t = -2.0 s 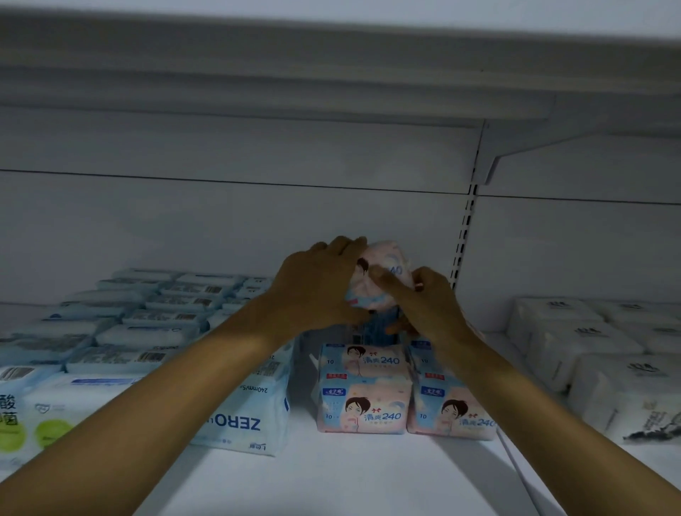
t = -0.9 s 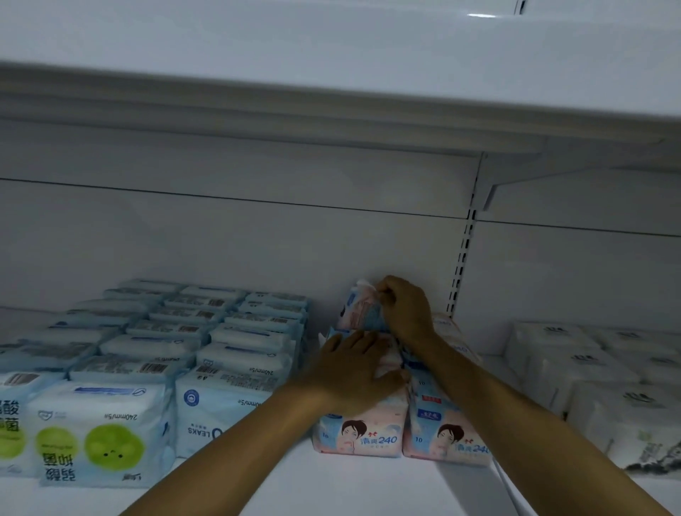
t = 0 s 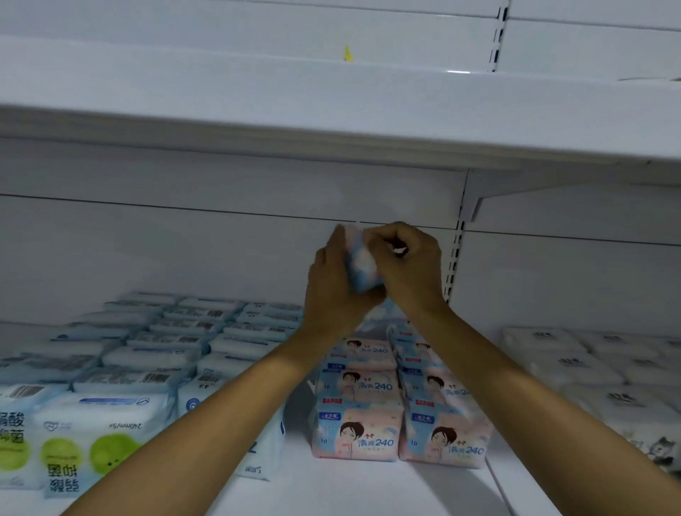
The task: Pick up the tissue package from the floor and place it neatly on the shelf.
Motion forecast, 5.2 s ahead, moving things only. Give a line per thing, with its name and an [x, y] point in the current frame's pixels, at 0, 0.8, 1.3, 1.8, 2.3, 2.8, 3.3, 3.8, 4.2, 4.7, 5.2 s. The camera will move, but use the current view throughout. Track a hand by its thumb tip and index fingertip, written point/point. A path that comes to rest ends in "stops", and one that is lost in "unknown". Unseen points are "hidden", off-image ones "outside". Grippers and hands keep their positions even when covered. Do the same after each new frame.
pink tissue pack with girl picture: [362, 259] [381, 279] [357, 309] [360, 319] [368, 317] [374, 327] [365, 326] [361, 324] stops
left hand: [391, 282]/[361, 235] [352, 312]/[328, 267] [366, 364]/[337, 315] [367, 358]/[358, 311] [384, 344]/[379, 331] [362, 339]/[365, 318] [356, 331]/[369, 297] [346, 323]/[371, 292] [361, 335]/[352, 326] [367, 318]/[363, 329] [403, 377]/[382, 350]
right hand: [369, 233]/[365, 237] [370, 302]/[408, 261] [369, 328]/[380, 296] [384, 311]/[371, 307] [433, 341]/[431, 336] [430, 341]/[428, 339] [431, 341]/[428, 339] [376, 333]/[377, 314] [417, 311]/[423, 316] [455, 313]/[442, 334] [429, 332]/[426, 334]

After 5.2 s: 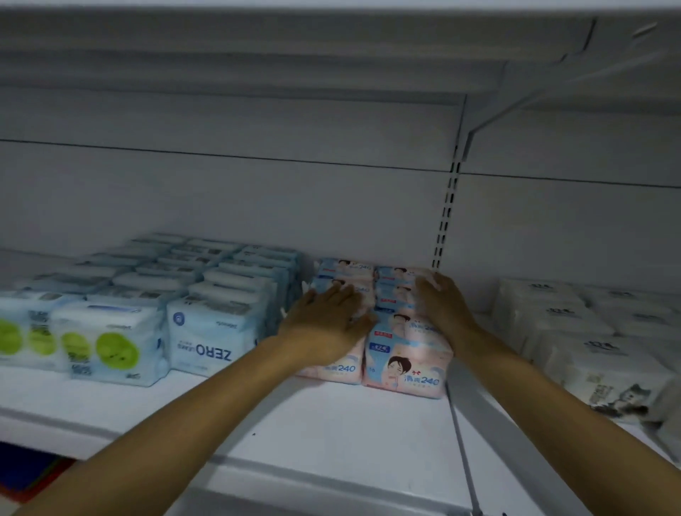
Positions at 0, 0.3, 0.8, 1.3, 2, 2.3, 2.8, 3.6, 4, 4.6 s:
blue tissue pack with green smileys: [109, 343] [109, 343] [109, 343] [83, 348] [54, 307] [64, 340] [88, 337] [53, 340] stops
left hand: [373, 312]/[361, 289] [338, 321]/[341, 309] [126, 282]/[146, 283] [71, 363]/[97, 310] [34, 336]/[57, 321] [13, 344]/[26, 325] [63, 368]/[66, 348] [94, 345]/[74, 285] [96, 343]/[86, 289] [107, 312]/[129, 305]
right hand: [409, 274]/[411, 279] [371, 271]/[369, 263] [186, 279]/[180, 277] [105, 367]/[116, 327] [80, 339]/[99, 296] [104, 356]/[97, 304] [132, 342]/[130, 312] [157, 247]/[139, 249] [160, 261]/[143, 259] [158, 265]/[176, 267]

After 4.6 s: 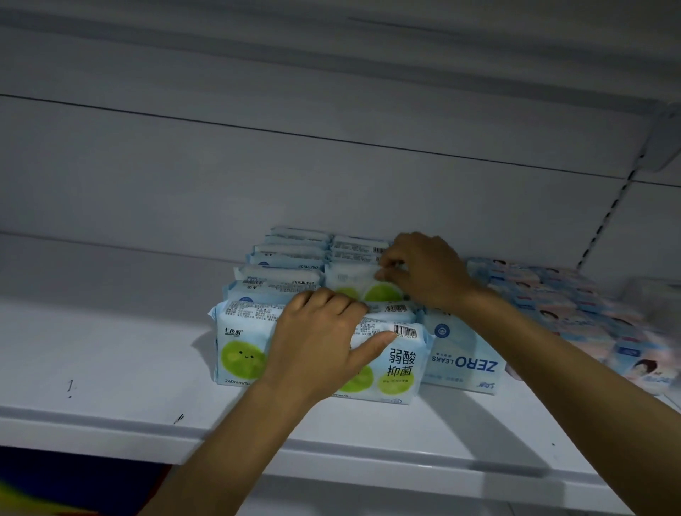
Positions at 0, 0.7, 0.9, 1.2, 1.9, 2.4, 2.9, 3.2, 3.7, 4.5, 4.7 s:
blue tissue pack with green smileys: [362, 283] [387, 239] [394, 217] [363, 270] [380, 233] [386, 278] [368, 288] stops
blue tissue pack with green smileys: [464, 353] [464, 353] [464, 353] [464, 353] [464, 353] [464, 353] [464, 353] [464, 353] [464, 353] [489, 341] [543, 314]
left hand: [384, 326]/[357, 315] [387, 338]/[364, 314] [388, 339]/[364, 299] [388, 337]/[362, 311] [388, 335]/[365, 312] [385, 328]/[361, 317] [384, 329]/[364, 302] [443, 329]/[396, 293] [446, 356]/[433, 310] [462, 347]/[414, 285] [534, 348]/[498, 280]
right hand: [373, 269]/[381, 271] [421, 221]/[416, 232] [416, 233]/[414, 248] [379, 248]/[389, 223] [397, 214]/[415, 199] [400, 259]/[405, 260] [410, 260]/[400, 269] [493, 268]/[474, 268] [522, 281]/[515, 269] [466, 332]/[481, 306] [509, 286]/[528, 279]

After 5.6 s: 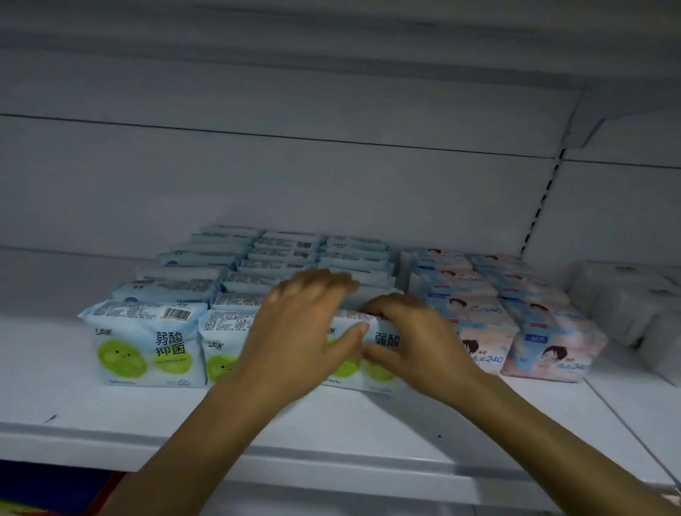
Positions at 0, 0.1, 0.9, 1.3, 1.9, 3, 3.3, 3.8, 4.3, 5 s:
blue tissue pack with green smileys: [367, 295] [367, 295] [366, 243] [373, 227] [370, 248] [374, 281] [364, 297] [388, 297] stops
blue tissue pack with green smileys: [360, 278] [360, 278] [360, 278] [360, 278] [360, 278] [360, 278] [360, 278] [348, 276] [366, 209] [371, 197]
left hand: [363, 321]/[355, 290] [357, 334]/[354, 315] [349, 338]/[349, 321] [363, 331]/[352, 304] [354, 259]/[381, 211] [361, 269]/[383, 238] [361, 279]/[354, 266] [358, 349]/[346, 310] [361, 358]/[352, 305] [373, 220]/[354, 203]
right hand: [352, 350]/[357, 319] [376, 309]/[375, 294] [409, 218]/[409, 218] [421, 204]/[422, 215] [445, 227]/[438, 229] [370, 370]/[374, 329] [371, 358]/[373, 311] [357, 278]/[359, 271] [396, 204]/[401, 215] [392, 224]/[388, 225]

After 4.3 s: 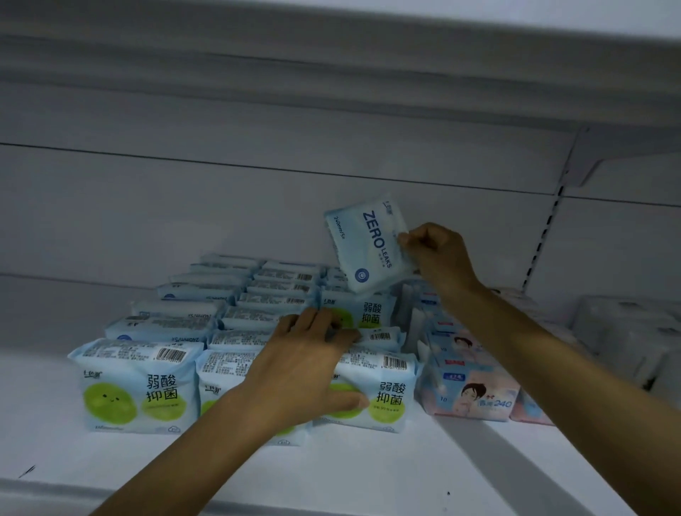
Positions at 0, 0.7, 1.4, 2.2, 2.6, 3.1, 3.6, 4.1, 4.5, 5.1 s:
blue tissue pack with green smileys: [369, 245] [375, 238] [377, 269] [374, 320] stops
blue tissue pack with green smileys: hidden hidden hidden [361, 283] [361, 283] [351, 282] [387, 241] [364, 261] [369, 259] [356, 290]
left hand: [364, 404]/[354, 343] [377, 259]/[357, 240] [413, 368]/[387, 330] [401, 355]/[364, 356] [391, 314]/[379, 274] [399, 314]/[371, 299] [393, 316]/[374, 297] [390, 317]/[374, 296] [390, 319]/[373, 303] [390, 320]/[370, 298]
right hand: [399, 240]/[404, 251] [395, 260]/[391, 262] [392, 290]/[391, 263] [375, 273]/[370, 272] [384, 261]/[381, 257] [353, 288]/[362, 285] [407, 227]/[391, 217] [385, 258]/[390, 260] [361, 244]/[387, 241] [362, 267]/[360, 263]

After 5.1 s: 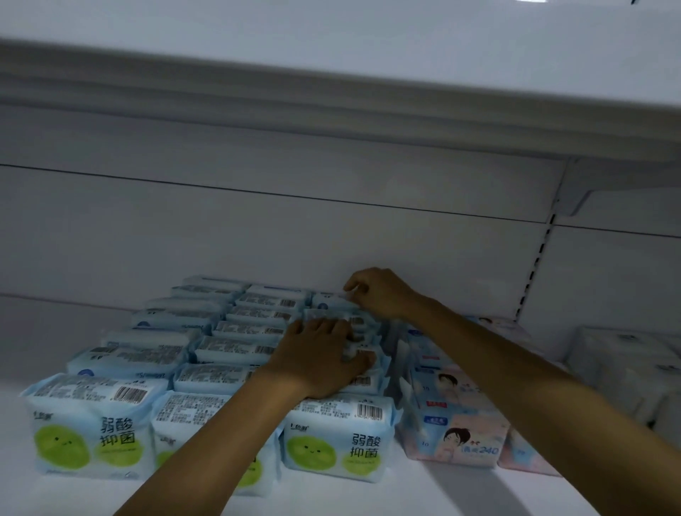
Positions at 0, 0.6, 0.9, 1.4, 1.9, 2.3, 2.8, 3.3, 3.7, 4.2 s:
blue tissue pack with green smileys: [332, 301] [336, 281] [358, 292] [360, 309] [343, 296] [325, 302] stops
blue tissue pack with green smileys: [278, 291] [278, 291] [278, 291] [278, 291] [278, 291] [278, 291] [265, 292] [264, 221] [244, 212] [272, 271]
left hand: [371, 353]/[354, 328] [371, 354]/[354, 323] [372, 353]/[354, 321] [373, 351]/[354, 324] [369, 353]/[354, 322] [355, 326]/[354, 311] [218, 273]/[227, 265] [251, 254]/[229, 209] [242, 237]/[234, 207] [199, 272]/[207, 261]
right hand: [347, 294]/[346, 289] [359, 266]/[361, 276] [363, 263]/[365, 260] [376, 278]/[369, 277] [348, 285]/[345, 291] [341, 292]/[339, 295] [274, 288]/[280, 288] [301, 205]/[292, 209] [278, 223]/[299, 183] [275, 275]/[291, 251]

